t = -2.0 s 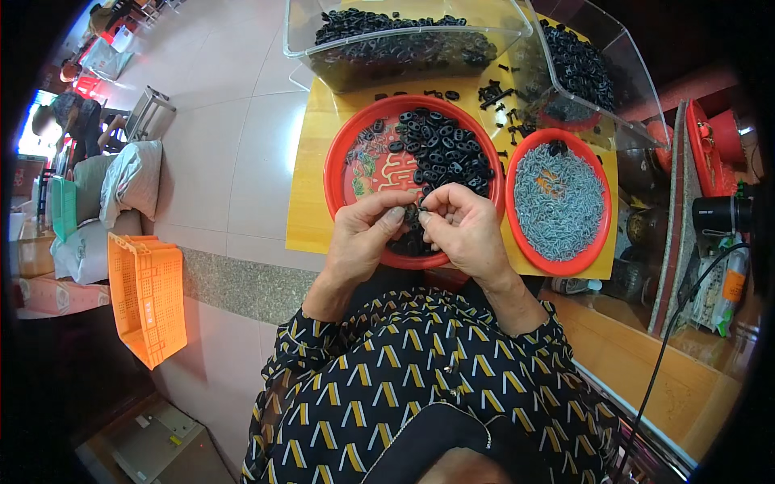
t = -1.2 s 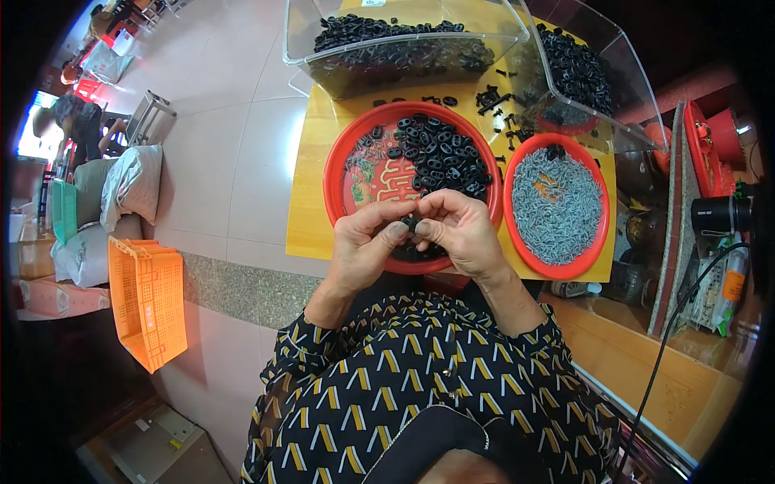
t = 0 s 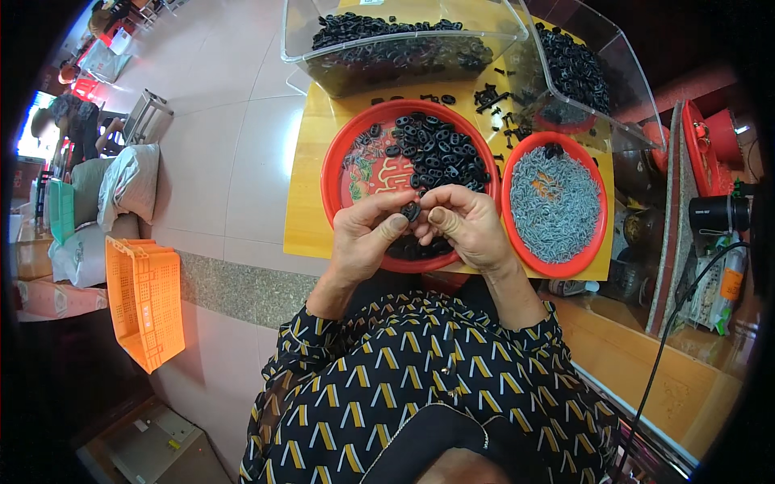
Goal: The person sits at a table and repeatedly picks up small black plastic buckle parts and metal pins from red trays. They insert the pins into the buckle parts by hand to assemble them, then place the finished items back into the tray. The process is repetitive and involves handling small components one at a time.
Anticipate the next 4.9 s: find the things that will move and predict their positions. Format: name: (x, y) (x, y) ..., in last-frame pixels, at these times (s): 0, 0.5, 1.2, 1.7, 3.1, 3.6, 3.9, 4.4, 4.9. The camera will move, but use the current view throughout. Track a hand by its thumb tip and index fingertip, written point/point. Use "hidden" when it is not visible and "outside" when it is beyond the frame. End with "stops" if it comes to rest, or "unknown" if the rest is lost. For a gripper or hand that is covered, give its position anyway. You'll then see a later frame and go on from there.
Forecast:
black oval plastic buckle shell: (411, 212) (408, 217) (404, 226) (405, 225) (407, 229) (406, 220) (409, 222) (411, 230) hidden
left hand: (403, 218)/(409, 193) (401, 228)/(404, 199) (397, 235)/(400, 210) (399, 234)/(402, 209) (402, 237)/(405, 213) (401, 229)/(402, 206) (403, 231)/(404, 208) (406, 238)/(410, 215) (375, 223)/(370, 196)
right hand: (432, 212)/(421, 204) (420, 215)/(411, 214) (417, 219)/(409, 220) (414, 215)/(409, 221) (416, 216)/(412, 222) (432, 204)/(419, 210) (426, 214)/(419, 217) (423, 219)/(418, 220) (496, 167)/(488, 169)

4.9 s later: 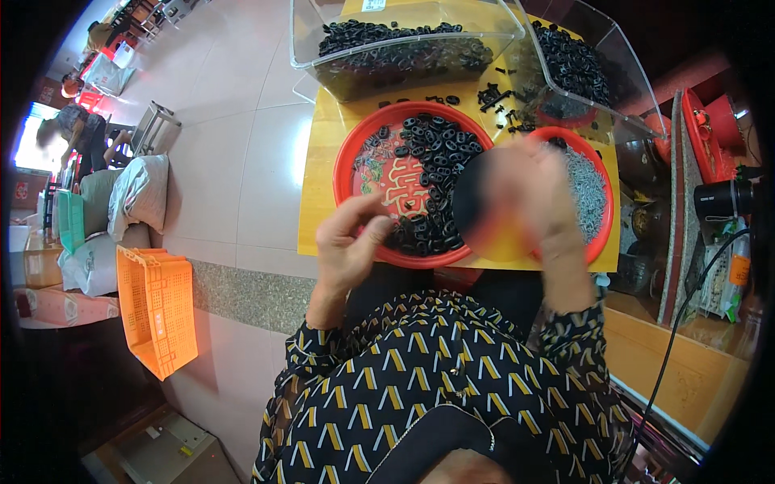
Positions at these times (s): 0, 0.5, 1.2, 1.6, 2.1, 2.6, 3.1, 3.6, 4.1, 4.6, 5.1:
small black plastic buckle insert: hidden hidden hidden hidden hidden hidden hidden (422, 213) (433, 197) (425, 207) (426, 208)
left hand: (388, 221)/(382, 195) (385, 213)/(391, 203) (355, 212)/(357, 199) (359, 213)/(358, 201) (370, 205)/(370, 193) (411, 180)/(402, 170) (409, 199)/(407, 192) (417, 216)/(422, 208) (407, 209)/(409, 203) (406, 208)/(405, 195) (413, 210)/(410, 192)
right hand: (502, 161)/(495, 164) (468, 175)/(470, 166) (421, 164)/(415, 160) (400, 221)/(394, 219) (402, 225)/(399, 216) (453, 203)/(452, 194) (455, 197)/(454, 195) (429, 210)/(429, 206) (437, 194)/(436, 195) (432, 208)/(432, 204) (430, 213)/(431, 208)

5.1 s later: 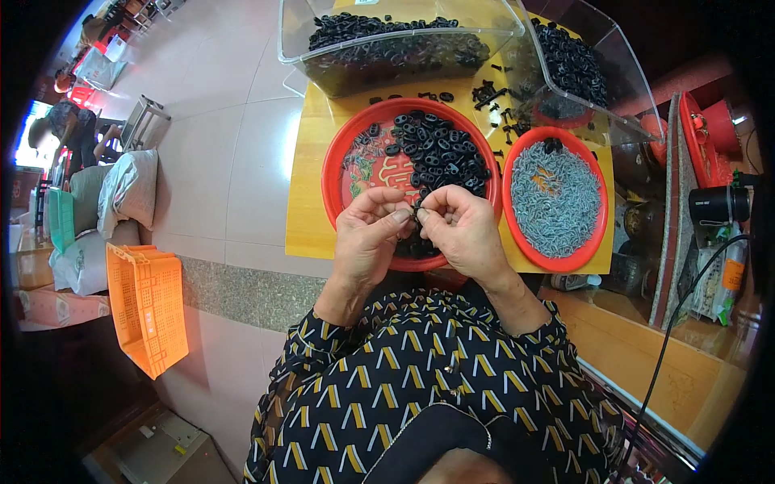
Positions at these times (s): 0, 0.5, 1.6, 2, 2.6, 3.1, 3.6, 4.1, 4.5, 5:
small black plastic buckle insert: (417, 209) (415, 209) (425, 207) (464, 194) (440, 203) (417, 209) (420, 215) (420, 215) (418, 217) hidden
small metal spring pin: (412, 212) (412, 210) (418, 204) (456, 193) (433, 201) (412, 211) (413, 215) (414, 216) hidden hidden
black oval plastic buckle shell: hidden hidden hidden hidden (409, 203) (406, 215) (400, 217) (403, 219) (409, 220) (411, 223)
left hand: (403, 212)/(400, 193) (404, 214)/(398, 194) (410, 207)/(407, 191) (406, 186)/(405, 174) (407, 204)/(405, 198) (407, 222)/(409, 200) (400, 226)/(401, 202) (404, 231)/(406, 205) (408, 233)/(412, 207) (408, 231)/(414, 208)
right hand: (421, 214)/(422, 209) (420, 214)/(422, 212) (434, 202)/(432, 201) (469, 192)/(469, 193) (449, 202)/(446, 199) (423, 207)/(418, 205) (426, 213)/(426, 215) (426, 216)/(426, 218) (423, 218)/(424, 219) (425, 220)/(419, 216)

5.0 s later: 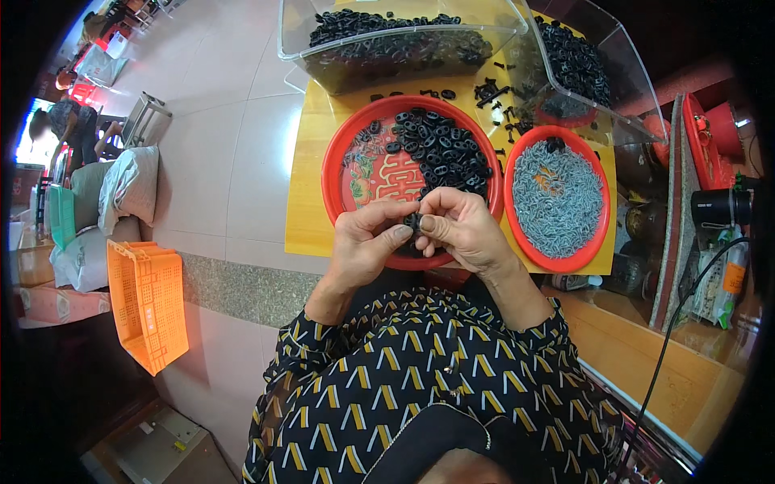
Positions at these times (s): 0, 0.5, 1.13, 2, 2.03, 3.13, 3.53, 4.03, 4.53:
black oval plastic buckle shell: (412, 221) (411, 218) (427, 215) hidden hidden hidden hidden hidden hidden
small metal spring pin: hidden hidden hidden hidden hidden hidden hidden (362, 176) (401, 195)
left hand: (408, 230)/(414, 206) (410, 225)/(417, 201) (406, 235)/(408, 203) (384, 226)/(386, 207) (380, 222)/(382, 203) (368, 182)/(366, 173) (368, 180)/(366, 168) (358, 178)/(358, 167) (399, 199)/(396, 182)
right hand: (425, 219)/(420, 214) (421, 213)/(411, 208) (444, 199)/(441, 207) (439, 197)/(436, 188) (440, 197)/(437, 187) (416, 218)/(407, 208) (417, 211)/(411, 205) (401, 212)/(394, 206) (410, 200)/(407, 196)

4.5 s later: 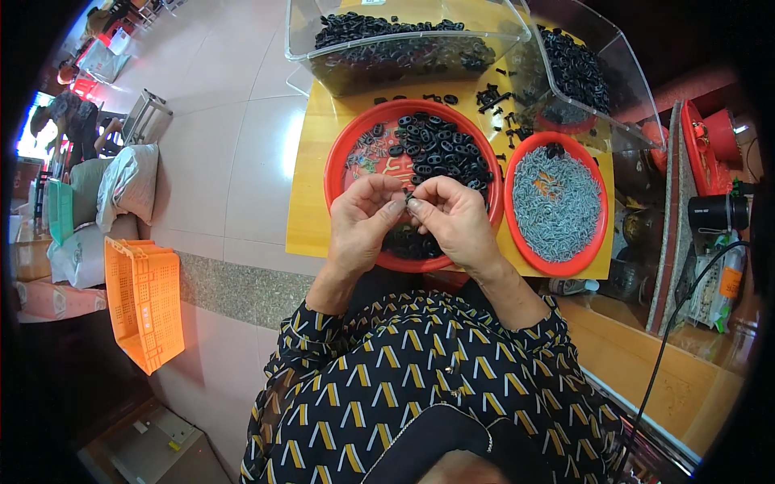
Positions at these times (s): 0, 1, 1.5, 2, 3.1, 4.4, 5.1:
small black plastic buckle insert: (409, 197) (419, 209) (418, 212) (419, 211) (427, 208) (427, 201) (453, 227)
small metal spring pin: (403, 197) (406, 201) (407, 204) (410, 206) (423, 208) (423, 204) (445, 227)
left hand: (401, 202)/(399, 184) (399, 203)/(398, 188) (400, 206)/(400, 191) (404, 207)/(402, 193) (419, 209)/(418, 197) (416, 206)/(417, 210) (385, 148)/(384, 140)
right hand: (413, 203)/(410, 199) (426, 214)/(423, 206) (421, 217)/(420, 211) (421, 219)/(423, 213) (430, 213)/(431, 211) (430, 204)/(432, 205) (455, 230)/(455, 224)

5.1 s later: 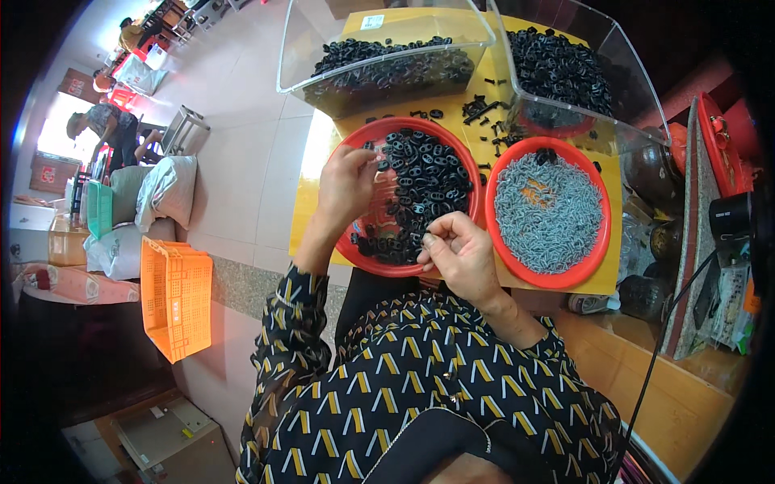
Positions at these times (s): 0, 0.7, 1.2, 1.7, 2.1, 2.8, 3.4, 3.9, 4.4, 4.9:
small black plastic buckle insert: (426, 236) (446, 244) (401, 226) (380, 218) (372, 221) (391, 216) (392, 217) (388, 218) hidden hidden
small metal spring pin: (419, 236) (436, 243) (394, 225) (374, 216) (368, 220) (386, 216) (387, 218) hidden hidden hidden
black oval plastic buckle shell: hidden (379, 145) (380, 214) (374, 214) (369, 216) (371, 217) (374, 221) (381, 222) (383, 224) (381, 215)
left hand: (373, 165)/(373, 157) (378, 151)/(377, 145) (372, 222)/(377, 200) (366, 213)/(374, 211) (363, 214)/(368, 203) (368, 225)/(376, 202) (377, 227)/(381, 204) (380, 233)/(383, 212) (382, 232)/(384, 211) (382, 224)/(382, 200)
right hand: (428, 238)/(429, 233) (449, 248)/(448, 242) (410, 226)/(405, 221) (389, 214)/(383, 210) (382, 217)/(374, 213) (393, 219)/(395, 215) (396, 220)/(398, 216) (389, 223)/(391, 218) (388, 222)/(389, 219) (387, 212)/(388, 212)

